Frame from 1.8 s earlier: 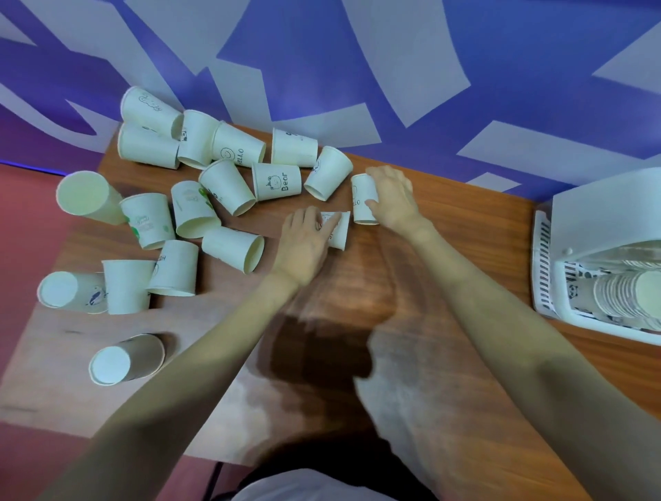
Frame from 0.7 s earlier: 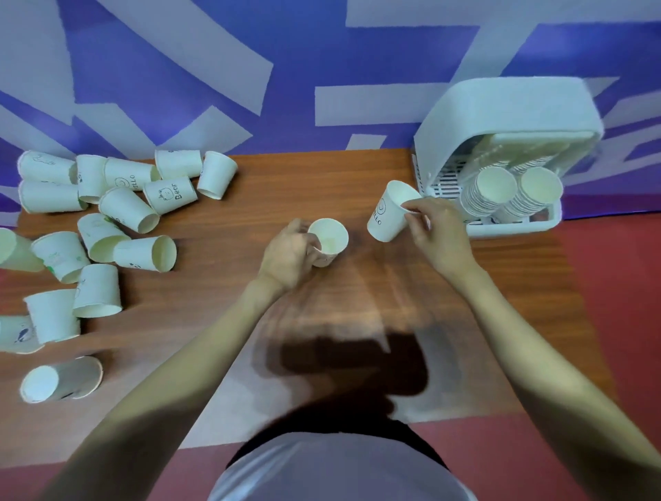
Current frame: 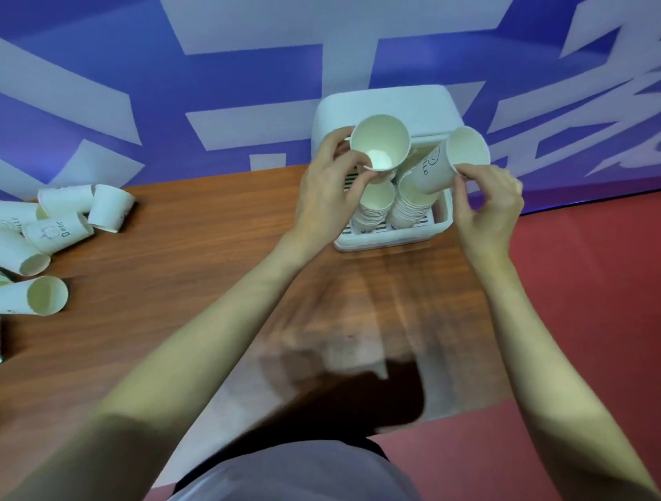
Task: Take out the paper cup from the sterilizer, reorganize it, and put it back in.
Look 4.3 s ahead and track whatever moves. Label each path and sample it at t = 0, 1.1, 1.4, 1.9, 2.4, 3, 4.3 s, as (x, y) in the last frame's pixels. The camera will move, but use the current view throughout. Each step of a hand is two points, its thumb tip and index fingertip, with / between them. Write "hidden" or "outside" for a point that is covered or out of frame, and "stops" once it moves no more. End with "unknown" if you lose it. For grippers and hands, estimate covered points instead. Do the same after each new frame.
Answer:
white paper cup: (378, 147) (374, 196) (368, 192) (368, 192) hidden hidden hidden
white paper cup with round logo: (450, 160) (415, 190) (413, 189) (413, 189) hidden hidden hidden
white paper cup: (33, 296) (33, 296) (33, 296) (33, 296) (38, 290) (75, 302) (384, 172)
white paper cup with dark print: (111, 208) (111, 208) (111, 208) (111, 208) (111, 208) (116, 218) (447, 159)
left hand: (369, 172)/(362, 169) (367, 203)/(359, 188) (249, 244)/(243, 235) (74, 312)/(64, 300) (22, 285)/outside (29, 296)/(23, 312) (367, 145)/(362, 158)
right hand: (463, 176)/(459, 170) (414, 210)/(408, 195) (328, 246)/(325, 226) (168, 290)/(160, 264) (111, 229)/(105, 195) (122, 212)/(123, 203) (457, 177)/(449, 168)

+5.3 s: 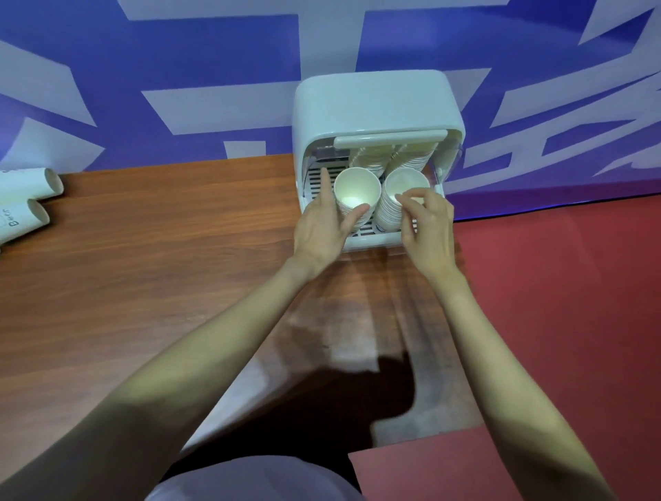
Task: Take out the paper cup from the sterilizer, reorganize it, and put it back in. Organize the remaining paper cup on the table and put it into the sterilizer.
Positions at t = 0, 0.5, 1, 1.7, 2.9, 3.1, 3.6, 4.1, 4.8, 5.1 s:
stack of paper cups: (355, 209) (354, 199) (334, 164) (330, 164) (324, 167) stops
stack of paper cups: (395, 208) (400, 198) (402, 195) (407, 182) stops
white Hello paper cup: outside outside outside outside outside outside (1, 269) (8, 274) (122, 290) (209, 270)
white Bear paper cup: outside outside outside outside outside outside outside outside (37, 351) (132, 314)
left hand: (366, 205)/(324, 167) (366, 218)/(337, 193) (347, 179)/(311, 167) (344, 185)/(318, 180) (52, 361)/(34, 334) outside outside outside (38, 363)/(29, 340) (127, 333)/(117, 323)
right hand: (407, 212)/(399, 195) (379, 214)/(426, 175) (382, 212)/(426, 179) (385, 198)/(430, 166) (151, 345)/(157, 295) (82, 354)/(80, 301) (17, 292)/outside (8, 281)/outside (116, 279)/(118, 272) (217, 266)/(218, 255)

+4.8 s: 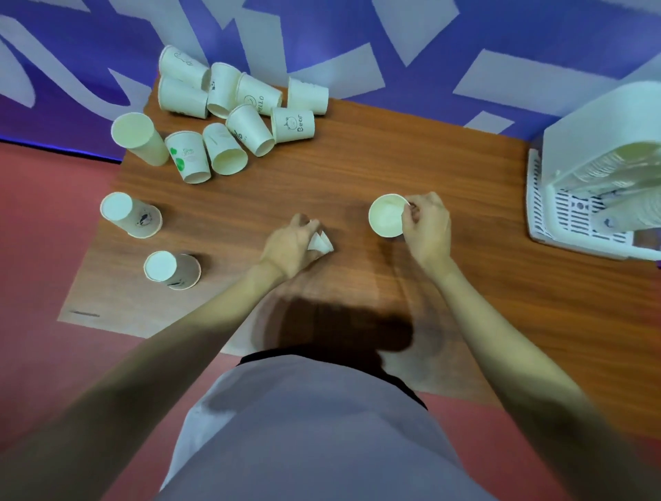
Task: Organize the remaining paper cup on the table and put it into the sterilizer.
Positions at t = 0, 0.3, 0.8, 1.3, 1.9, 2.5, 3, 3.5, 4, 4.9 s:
white Hello paper cup: (389, 216) (480, 224) (624, 205) (579, 208) (567, 214) (567, 214) (567, 214) hidden hidden hidden
white Bear paper cup: (318, 243) (411, 239) (526, 214) (565, 191) (631, 192) (591, 204) (591, 204) hidden hidden hidden
white paper cup with faint print: (224, 149) (224, 149) (224, 149) (224, 149) (224, 149) (224, 149) (224, 149) (224, 149) (225, 148) (279, 204)
white Bear paper cup: (293, 125) (293, 125) (293, 125) (293, 125) (293, 125) (293, 125) (293, 125) (293, 125) (279, 129) (346, 175)
left hand: (319, 253)/(313, 232) (412, 253)/(397, 242) (528, 232)/(514, 223) (573, 209)/(558, 200) (636, 211)/(620, 202) (542, 217)/(539, 206) (340, 217)/(335, 199) (224, 163)/(219, 140) (215, 156)/(209, 131) (261, 187)/(259, 190)
right hand: (410, 207)/(404, 201) (509, 224)/(507, 215) outside/(657, 211) (615, 217)/(605, 218) (627, 238)/(642, 221) (584, 245)/(596, 226) (412, 250)/(414, 217) (314, 176)/(312, 140) (283, 128)/(256, 98) (356, 183)/(356, 177)

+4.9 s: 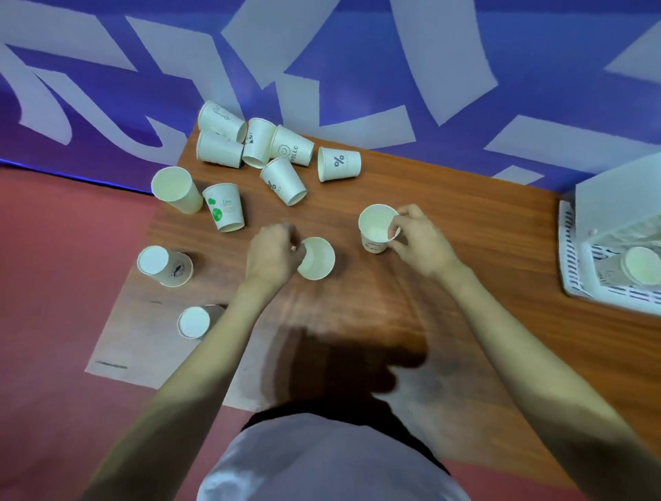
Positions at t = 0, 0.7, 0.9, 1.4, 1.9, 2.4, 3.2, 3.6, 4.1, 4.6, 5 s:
white paper cup with faint print: (314, 258) (531, 308) (568, 295) (632, 254) outside outside (643, 264) (643, 264) hidden hidden hidden
white Bear paper cup: (378, 227) (647, 285) outside (658, 258) hidden hidden hidden hidden hidden hidden hidden
paper cup with percent sign: (284, 181) (284, 181) (284, 181) (284, 181) (284, 181) (284, 181) (284, 181) (284, 181) (284, 181) (301, 190) (348, 218)
paper cup with percent sign: (339, 164) (339, 164) (339, 164) (339, 164) (339, 164) (339, 164) (339, 164) (339, 164) (335, 169) (346, 189) (416, 209)
left hand: (299, 245)/(297, 247) (536, 294)/(535, 287) (578, 281)/(577, 278) (640, 238)/(640, 237) outside outside/(653, 261) (389, 286)/(374, 255) (298, 238)/(279, 210) (273, 180)/(259, 160) (281, 188)/(279, 174) (341, 225)/(345, 220)
right hand: (392, 241)/(392, 235) (658, 316)/(660, 315) outside outside (656, 300)/outside (658, 322)/outside (460, 304)/(466, 272) (375, 248)/(377, 214) (335, 197)/(318, 154) (341, 191)/(342, 177) (421, 222)/(428, 220)

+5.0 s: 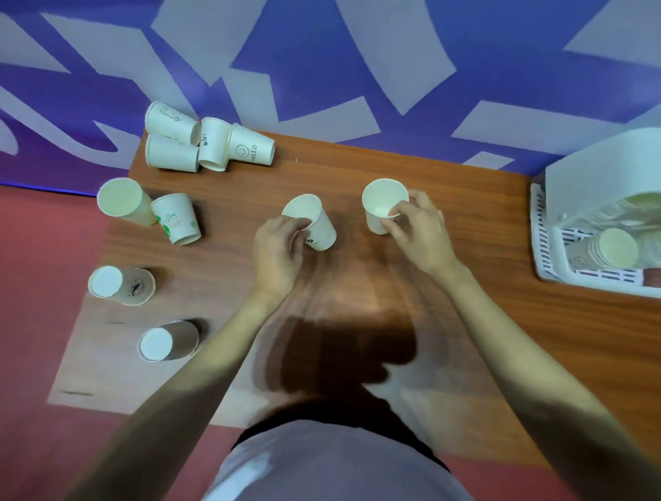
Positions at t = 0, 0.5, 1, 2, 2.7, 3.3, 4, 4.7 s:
paper cup with percent sign: (311, 221) (453, 241) (586, 234) outside outside (647, 257) hidden hidden
paper cup with percent sign: (383, 205) (540, 255) (654, 238) hidden hidden hidden hidden hidden
paper cup with green leaves: (177, 218) (177, 218) (177, 218) (177, 218) (177, 218) (177, 218) (177, 218) (302, 213)
left hand: (303, 230)/(306, 224) (446, 256)/(453, 251) (567, 252)/(581, 247) (624, 263)/(633, 260) (624, 265)/(624, 262) (412, 276)/(402, 246) (230, 212)/(213, 185) (237, 144)/(226, 132)
right hand: (386, 220)/(394, 217) (552, 280)/(554, 277) outside (637, 298)/(649, 283) (626, 305)/(657, 285) (468, 295)/(484, 261) (294, 229)/(301, 188) (311, 202)/(298, 184)

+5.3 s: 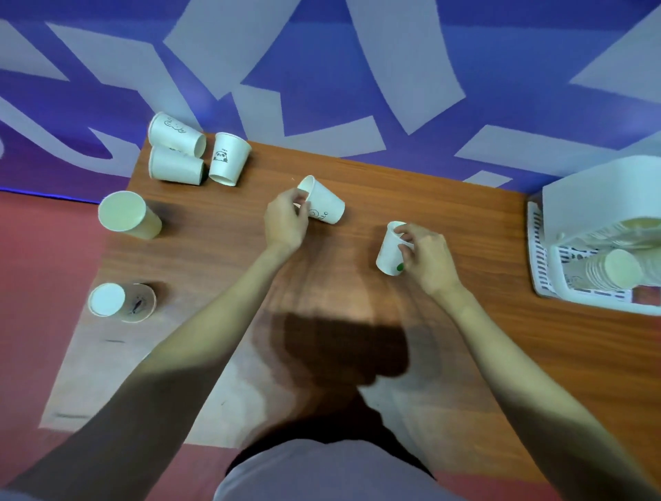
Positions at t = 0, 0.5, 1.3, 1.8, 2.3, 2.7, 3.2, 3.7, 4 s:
paper cup with green leaves: (393, 248) (592, 301) outside outside hidden hidden hidden hidden hidden
white Hello paper cup: (321, 200) (438, 240) (560, 258) outside (634, 265) (623, 263) (623, 263) hidden hidden
panda paper cup: (228, 159) (228, 159) (228, 159) (228, 159) (228, 159) (228, 159) (228, 159) (228, 159) (247, 164)
left hand: (304, 203)/(304, 198) (440, 251)/(443, 247) (582, 275)/(583, 272) outside (638, 281)/(626, 279) (526, 296)/(529, 266) (339, 293)/(329, 264) (209, 229)/(194, 201) (180, 170)/(163, 155)
right hand: (407, 247)/(398, 230) (560, 297)/(555, 287) (649, 286)/(640, 279) (638, 308)/(647, 294) (632, 338)/(637, 325) (566, 343)/(577, 323) (418, 316)/(421, 285) (281, 242)/(283, 211) (252, 187)/(252, 153)

